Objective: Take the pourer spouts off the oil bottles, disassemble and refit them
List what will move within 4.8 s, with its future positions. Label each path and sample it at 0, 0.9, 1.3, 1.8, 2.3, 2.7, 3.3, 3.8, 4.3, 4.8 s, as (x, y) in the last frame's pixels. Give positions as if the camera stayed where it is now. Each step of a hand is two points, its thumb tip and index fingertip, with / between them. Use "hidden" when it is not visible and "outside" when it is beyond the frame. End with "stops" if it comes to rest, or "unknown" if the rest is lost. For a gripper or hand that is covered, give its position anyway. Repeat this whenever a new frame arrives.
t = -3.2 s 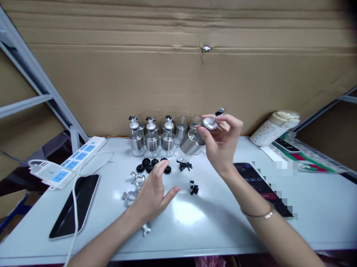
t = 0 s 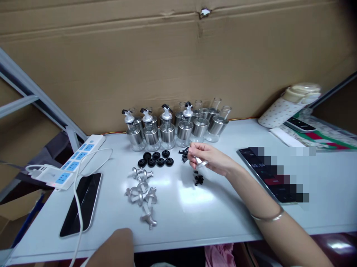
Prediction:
silver pourer spout: (201, 163) (204, 171) (187, 176) (180, 171) (179, 172) (178, 171) (180, 173) (181, 166) (187, 156) (188, 153)
small black spout cap: hidden (192, 163) (176, 162) (185, 160) (183, 161) (183, 163) (185, 166) hidden hidden hidden
right hand: (186, 150)/(197, 155) (193, 167)/(192, 168) (174, 166)/(176, 164) (185, 163)/(184, 160) (185, 165)/(186, 160) (185, 167)/(187, 164) (188, 167)/(177, 170) (184, 161)/(181, 163) (190, 148)/(188, 151) (191, 145)/(189, 148)

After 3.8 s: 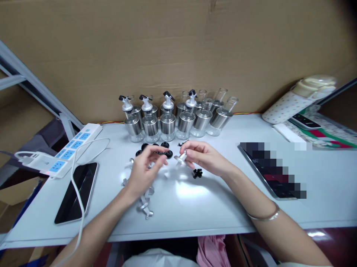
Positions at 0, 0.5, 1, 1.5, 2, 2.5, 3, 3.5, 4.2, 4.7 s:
silver pourer spout: (181, 159) (188, 148) (189, 145) (179, 155) (178, 156) (179, 160) (181, 163) (179, 163) (170, 156) (171, 157)
round black stopper: hidden (145, 149) (148, 151) (173, 161) (171, 159) (172, 161) (174, 163) (173, 163) (170, 158) (171, 159)
left hand: (166, 156)/(164, 152) (146, 149)/(147, 142) (152, 151)/(154, 140) (167, 170)/(173, 165) (165, 165)/(165, 157) (167, 163)/(176, 150) (169, 163)/(179, 153) (168, 163)/(178, 155) (171, 160)/(166, 154) (172, 161)/(168, 156)
right hand: (185, 153)/(181, 155) (193, 140)/(189, 143) (194, 137)/(190, 140) (183, 148)/(180, 151) (183, 153)/(181, 153) (184, 160)/(184, 157) (185, 162)/(185, 159) (182, 162)/(184, 159) (173, 163)/(169, 155) (174, 166)/(170, 156)

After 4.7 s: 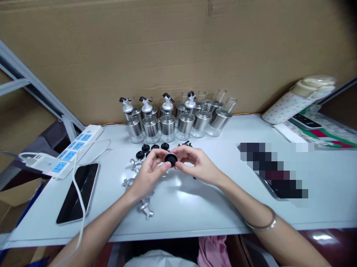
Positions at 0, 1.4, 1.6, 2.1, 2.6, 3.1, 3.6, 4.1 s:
silver pourer spout: (171, 157) (174, 166) (174, 165) (170, 157) (170, 158) (170, 158) (166, 161) (161, 158)
round black stopper: (171, 159) (174, 170) (174, 169) (177, 158) (177, 158) (177, 158) hidden hidden
left hand: (171, 161)/(167, 156) (175, 174)/(168, 168) (175, 172)/(168, 168) (167, 160)/(167, 152) (165, 160)/(166, 151) (163, 162)/(168, 157) (166, 168)/(164, 157) (167, 156)/(157, 161)
right hand: (174, 166)/(170, 156) (182, 176)/(181, 169) (181, 175)/(181, 167) (181, 158)/(174, 152) (175, 162)/(179, 157) (174, 163)/(178, 160) (170, 164)/(168, 168) (198, 145)/(194, 146)

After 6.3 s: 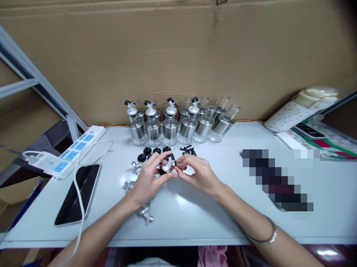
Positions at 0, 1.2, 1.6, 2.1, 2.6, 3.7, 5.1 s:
glass and steel oil bottle: (204, 127) (204, 127) (204, 127) (203, 128) (218, 132) (184, 189) (178, 188)
silver pourer spout: (167, 166) (170, 166) (181, 157) (217, 111) (257, 116) (196, 129) (182, 136)
round black stopper: hidden hidden hidden hidden hidden (193, 137) (180, 147)
black spout lever: (172, 159) (175, 159) (191, 151) (222, 108) (271, 113) (195, 118) (187, 126)
left hand: (175, 173)/(173, 154) (175, 176)/(166, 153) (170, 170)/(159, 152) (175, 180)/(182, 176) (173, 176)/(168, 157) (193, 206)/(191, 194) (184, 195)/(185, 189)
right hand: (176, 167)/(183, 174) (176, 167)/(169, 155) (190, 156)/(185, 153) (204, 111)/(211, 111) (234, 105)/(239, 110) (196, 112)/(193, 126) (187, 135)/(173, 138)

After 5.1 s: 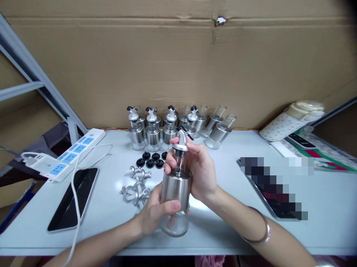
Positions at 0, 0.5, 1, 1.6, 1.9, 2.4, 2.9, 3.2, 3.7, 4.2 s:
glass and steel oil bottle: (176, 194) (178, 195) (213, 152) (202, 135) stops
silver pourer spout: (181, 143) (184, 146) (234, 104) (211, 115) stops
round black stopper: (180, 154) (183, 158) (231, 117) hidden hidden hidden hidden hidden hidden hidden
black spout lever: (187, 133) (188, 135) (241, 91) (214, 109) stops
round black stopper: (168, 164) (168, 164) (168, 164) (168, 164) (168, 164) (168, 164) (169, 165) (172, 175) (170, 165) (170, 165)
left hand: (182, 201)/(183, 195) (184, 209)/(184, 202) (169, 179)/(174, 170) (144, 158)/(150, 160) (142, 154)/(138, 169) (145, 147)/(137, 168) (146, 150)/(139, 171) (168, 172)/(167, 164) (150, 156)/(152, 156) (146, 173)/(140, 169)
right hand: (186, 143)/(173, 144) (187, 143)/(176, 149) (219, 112)/(223, 108) (201, 120)/(207, 114) (203, 121)/(207, 115) (195, 132)/(192, 129) (171, 162)/(170, 166) (173, 168)/(172, 172) (173, 162)/(172, 166) (173, 162)/(172, 167)

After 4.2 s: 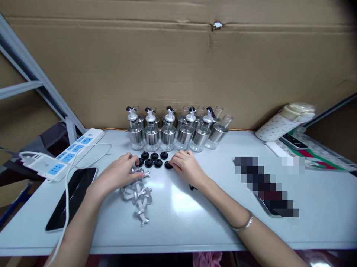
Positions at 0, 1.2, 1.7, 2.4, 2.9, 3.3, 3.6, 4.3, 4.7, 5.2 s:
silver pourer spout: (134, 171) (154, 165) (171, 171) (176, 170) (176, 170) (176, 171) (177, 171) (178, 174) stops
small black spout cap: hidden hidden hidden hidden hidden (190, 178) (190, 178) (191, 176) (185, 161) (187, 170)
left hand: (144, 172)/(139, 168) (154, 166)/(152, 168) (166, 166)/(170, 176) (170, 182)/(177, 178) (171, 182)/(176, 178) (170, 182)/(177, 178) (170, 181)/(177, 179) (173, 185)/(180, 182) stops
right hand: (171, 161)/(171, 166) (177, 161)/(174, 163) (177, 169)/(174, 170) (186, 174)/(188, 176) (191, 179)/(189, 180) (202, 181)/(195, 180) (200, 184)/(193, 182) (193, 182)/(191, 178) (188, 164)/(187, 161) (187, 176)/(188, 169)

